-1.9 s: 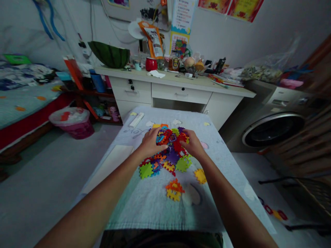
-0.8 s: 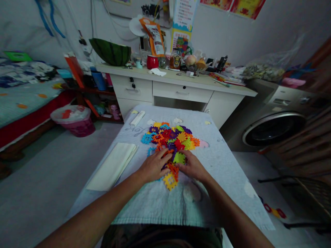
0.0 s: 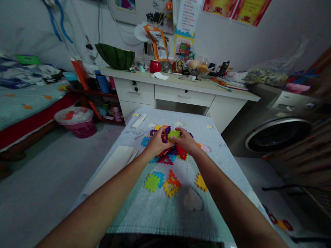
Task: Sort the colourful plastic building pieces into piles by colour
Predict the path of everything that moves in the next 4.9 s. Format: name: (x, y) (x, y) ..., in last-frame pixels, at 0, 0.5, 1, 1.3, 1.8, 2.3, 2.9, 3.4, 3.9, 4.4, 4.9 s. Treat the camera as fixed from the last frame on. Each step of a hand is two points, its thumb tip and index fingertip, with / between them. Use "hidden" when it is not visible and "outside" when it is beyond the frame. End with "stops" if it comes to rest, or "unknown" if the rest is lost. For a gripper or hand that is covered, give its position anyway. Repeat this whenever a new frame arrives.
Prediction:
heap of colourful building pieces: (169, 143) (171, 143) (170, 146) (170, 156) (170, 157) (169, 158) (171, 158) (171, 157) (170, 156) (170, 157) (169, 152)
left hand: (173, 144)/(168, 129) (164, 151)/(156, 130) (166, 156)/(162, 134) (169, 146)/(163, 133) (167, 130)/(164, 129) (169, 131)/(166, 133) (163, 170)/(160, 138) (162, 185)/(161, 150) (167, 169)/(162, 142) (158, 188)/(157, 154) (168, 181)/(162, 148)
right hand: (170, 138)/(173, 130) (184, 135)/(189, 131) (175, 136)/(174, 133) (172, 133)/(170, 133) (191, 138)/(190, 135) (186, 153)/(188, 145) (179, 132)/(184, 125) (177, 138)/(173, 131) (170, 146)/(166, 134) (193, 192)/(199, 159) (176, 184)/(183, 153)

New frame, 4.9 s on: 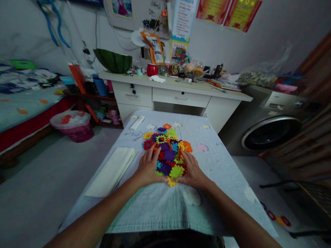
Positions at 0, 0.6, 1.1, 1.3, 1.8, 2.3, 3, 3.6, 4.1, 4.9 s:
heap of colourful building pieces: (168, 152) (167, 146) (165, 145) (164, 143) stops
left hand: (167, 180)/(161, 148) (163, 149)/(161, 139) (154, 145)/(154, 141) (156, 147)/(155, 142) (158, 149)/(155, 140) (164, 159)/(154, 140) (166, 159)/(159, 141) (164, 154)/(157, 139) (163, 152)/(156, 138) (162, 151)/(156, 138)
right hand: (175, 182)/(181, 152) (177, 147)/(182, 138) (159, 182)/(159, 160) (159, 174)/(158, 156) (165, 157)/(166, 141) (180, 173)/(187, 152) (175, 152)/(179, 140) (183, 145)/(185, 140) (188, 143)/(190, 139) (190, 143)/(188, 141)

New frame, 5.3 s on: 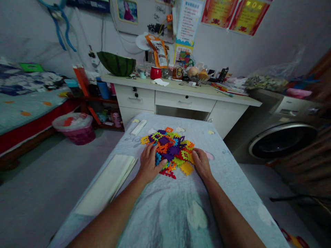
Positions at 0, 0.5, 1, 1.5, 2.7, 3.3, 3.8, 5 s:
heap of colourful building pieces: (169, 150) (169, 150) (169, 150) (164, 150) (168, 160) (173, 158) stops
purple building piece: hidden hidden hidden hidden hidden (168, 145) (187, 133) (182, 128)
right hand: (194, 152)/(192, 151) (195, 151)/(192, 148) (190, 137)/(189, 136) unknown

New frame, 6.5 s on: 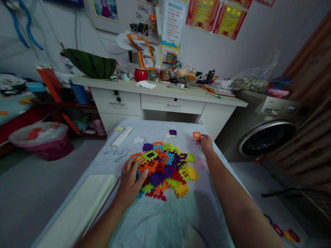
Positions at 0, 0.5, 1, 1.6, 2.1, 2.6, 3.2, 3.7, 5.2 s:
lime green building piece: (190, 158) (190, 158) (190, 158) (190, 158) (190, 158) (191, 158) (200, 145) stops
orange building piece: hidden hidden hidden hidden hidden hidden (185, 155) (185, 155) (200, 133)
right hand: (197, 136)/(200, 135) (198, 141)/(197, 137) (195, 140)/(194, 136) (191, 139)/(194, 136) (194, 140)/(193, 137) (194, 158)/(193, 156) (206, 150)/(203, 146) (200, 152)/(199, 147) (203, 135)/(203, 135)

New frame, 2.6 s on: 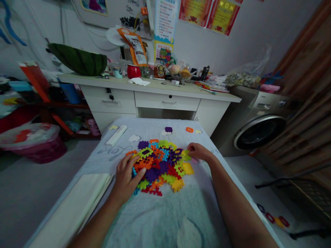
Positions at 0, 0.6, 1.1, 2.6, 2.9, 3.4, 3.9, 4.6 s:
lime green building piece: (186, 154) (196, 141) stops
orange building piece: hidden (181, 151) (181, 151) (195, 129) (195, 128) (193, 130) stops
yellow building piece: hidden hidden hidden (184, 153) (184, 153) (184, 153) (181, 152) (176, 155)
right hand: (190, 154)/(188, 152) (201, 145)/(198, 141) (196, 147)/(194, 143) (198, 131)/(198, 131) (199, 131)/(197, 130) (193, 138)/(191, 135) (179, 157)/(176, 155) (182, 155)/(178, 151)

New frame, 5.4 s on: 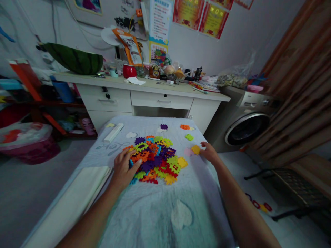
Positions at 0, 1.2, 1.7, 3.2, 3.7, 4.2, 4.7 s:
yellow building piece: (182, 163) (184, 163) (201, 147) (197, 149) stops
lime green building piece: (173, 161) (173, 161) (173, 161) (188, 139) (191, 137) stops
left hand: (139, 161)/(137, 153) (143, 164)/(138, 153) (143, 164)/(139, 153) (144, 166)/(140, 154) (143, 166)/(140, 154) (145, 169)/(139, 153) (146, 171)/(139, 152)
right hand: (201, 151)/(199, 145) (188, 161)/(187, 159) (205, 149)/(204, 147) (192, 141)/(191, 139) (198, 138)/(197, 137) (189, 138)/(187, 137) (173, 147)/(170, 144)

